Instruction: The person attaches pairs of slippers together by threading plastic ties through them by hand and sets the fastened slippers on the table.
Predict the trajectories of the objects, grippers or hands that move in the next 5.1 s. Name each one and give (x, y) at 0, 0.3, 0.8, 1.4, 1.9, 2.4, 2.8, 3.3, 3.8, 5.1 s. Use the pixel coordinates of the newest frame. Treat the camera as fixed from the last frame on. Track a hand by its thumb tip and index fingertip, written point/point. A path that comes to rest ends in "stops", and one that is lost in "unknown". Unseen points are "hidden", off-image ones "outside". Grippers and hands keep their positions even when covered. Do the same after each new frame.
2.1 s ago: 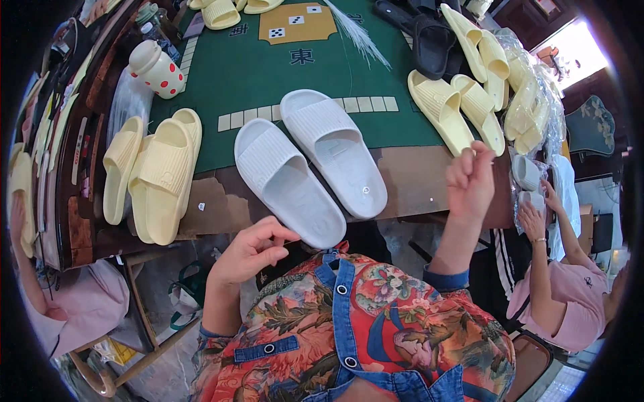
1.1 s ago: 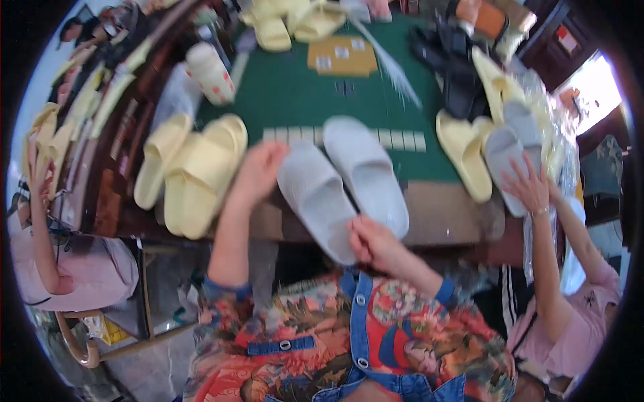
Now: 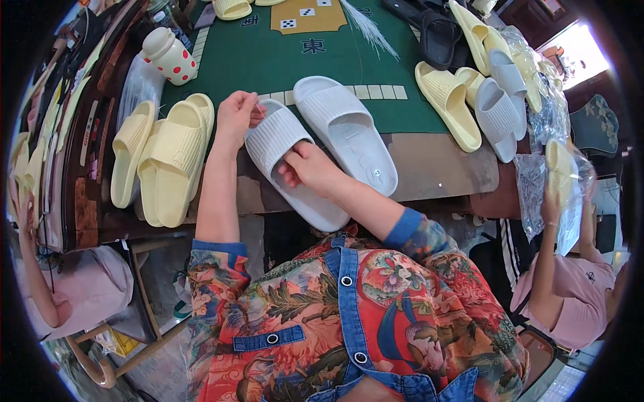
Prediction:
thin clear plastic tie: (260, 109) (319, 147) (349, 148) hidden hidden hidden hidden (286, 95) (302, 101) (312, 106)
left hand: (258, 94)/(260, 102) (221, 82)/(230, 87) (317, 91)/(316, 96) (319, 98)/(321, 104) (319, 96)/(325, 99) (314, 96)/(319, 96) (312, 97)/(314, 97) (272, 74)/(280, 69) (298, 93)/(301, 87) (305, 113)/(306, 110)
right hand: (285, 153)/(280, 160) (376, 170)/(372, 166) (379, 141)/(369, 136) (333, 104)/(316, 97) (333, 101)/(323, 96) (329, 111)/(327, 103) (323, 112)/(322, 103) (345, 143)/(342, 134) (310, 110)/(309, 103) (319, 98)/(320, 99)

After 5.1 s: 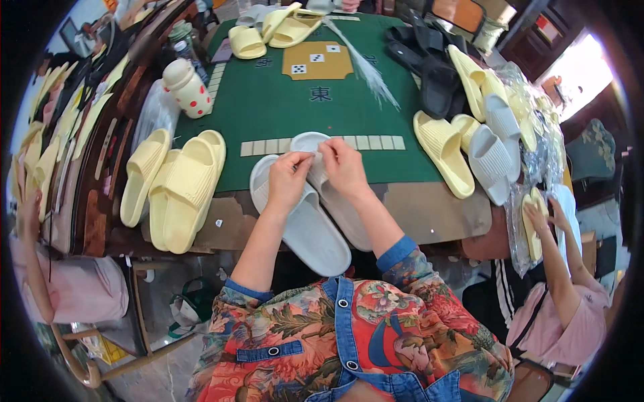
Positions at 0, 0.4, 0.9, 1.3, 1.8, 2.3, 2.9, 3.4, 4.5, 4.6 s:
pair of grey slippers: (318, 206) (318, 206) (319, 202) (293, 196) (266, 179) (141, 163) (142, 166) (145, 156) (44, 181) (44, 181)
pair of grey slippers: (497, 151) (497, 151) (497, 151) (497, 151) (497, 151) (497, 151) (497, 151) (507, 171) (497, 198) (490, 202)
thin clear plastic tie: (316, 153) (344, 167) hidden hidden hidden hidden hidden hidden hidden hidden
left hand: (310, 160)/(311, 156) (316, 190)/(312, 183) (322, 227)/(301, 200) (313, 188)/(286, 171) (272, 192)/(254, 166) (118, 161)/(129, 157) (130, 176)/(125, 165) (134, 171)/(128, 160) (297, 248)/(298, 235) (316, 251)/(318, 234)
right hand: (323, 147)/(324, 147) (408, 133)/(398, 134) (507, 173)/(503, 173) (356, 190)/(356, 191) (405, 189)/(398, 195) (379, 196)/(374, 199) (472, 161)/(470, 159) (495, 147)/(493, 144) (509, 204)/(507, 201) (503, 207)/(500, 204)

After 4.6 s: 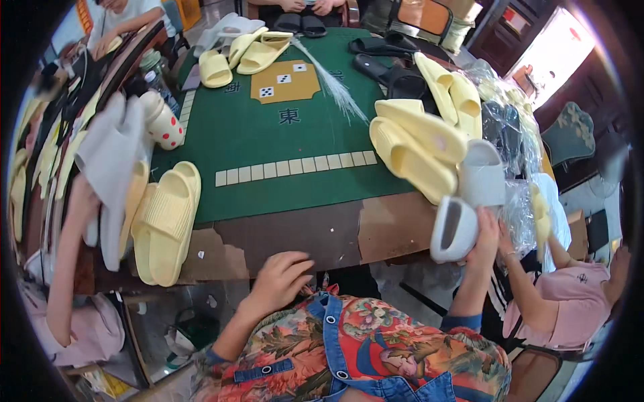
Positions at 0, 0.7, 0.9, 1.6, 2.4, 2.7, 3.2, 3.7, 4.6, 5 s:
pair of grey slippers: (468, 203) (480, 212) (401, 220) (268, 201) (290, 210) stops
pair of yellow slippers: (418, 139) (403, 161) (389, 165) stops
left hand: (298, 275)/(298, 258) (378, 167)/(388, 138) (340, 169)/(341, 150) (261, 237)/(234, 214) (285, 233)/(256, 203) (282, 235)/(280, 223) (279, 229)/(275, 231) (228, 181)/(231, 180) (260, 167)/(255, 172) (262, 167)/(257, 169)
right hand: (482, 206)/(479, 204) (500, 225)/(468, 216) (414, 221)/(388, 212) (314, 213)/(322, 194) (317, 218)/(302, 217) (292, 230)/(289, 236) (301, 245)/(300, 248) (306, 238)/(305, 244) (261, 198)/(257, 196) (258, 198)/(256, 199)

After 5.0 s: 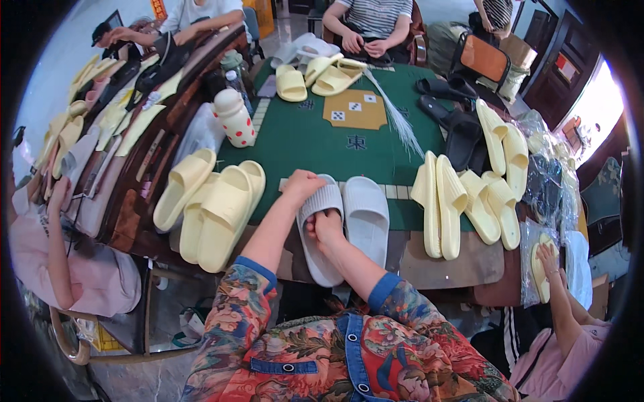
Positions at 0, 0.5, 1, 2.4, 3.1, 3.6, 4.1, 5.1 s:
thin clear plastic tie: hidden (314, 149) (370, 242) (343, 167) (334, 188) (337, 182) (343, 183) (338, 191)
left hand: (325, 183)/(319, 184) (316, 152)/(318, 158) (360, 180)/(356, 183) (347, 166)/(347, 167) (327, 179)/(332, 180) (327, 182)/(332, 180) (333, 186)/(335, 184) (333, 189)/(333, 186)
right hand: (316, 210)/(314, 210) (357, 236)/(354, 228) (402, 240)/(389, 237) (360, 221)/(358, 220) (341, 196)/(345, 182) (343, 188)/(342, 181) (348, 184)/(346, 186) (343, 189)/(344, 192)

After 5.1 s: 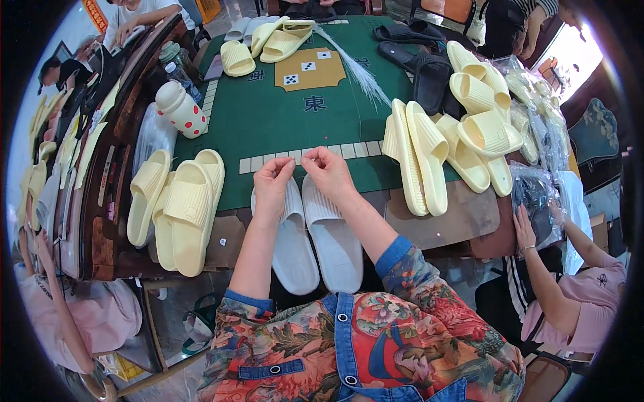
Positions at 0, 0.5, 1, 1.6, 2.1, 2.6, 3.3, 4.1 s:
left hand: (292, 163)/(293, 159) (292, 164)/(294, 162) (290, 162)/(292, 164) (289, 162)/(291, 165) (291, 162)/(294, 165) (289, 161)/(292, 163) (290, 161)/(292, 163) (281, 156)/(280, 156)

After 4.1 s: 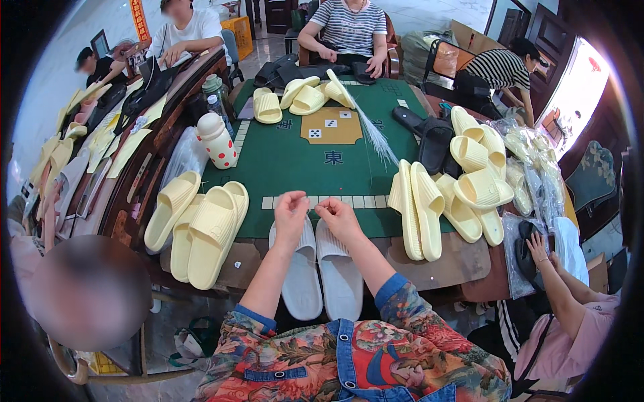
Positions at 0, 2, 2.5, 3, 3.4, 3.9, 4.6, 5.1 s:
pair of grey slippers: (320, 271) (320, 271) (320, 271) (320, 271) (319, 264) (319, 266) (187, 221) (193, 208)
left hand: (305, 198)/(304, 197) outside (367, 376)/(370, 369) (280, 390)/(312, 387) (318, 273)/(300, 249) (323, 261)/(308, 249) (182, 206)/(168, 199) (178, 212)/(169, 202)

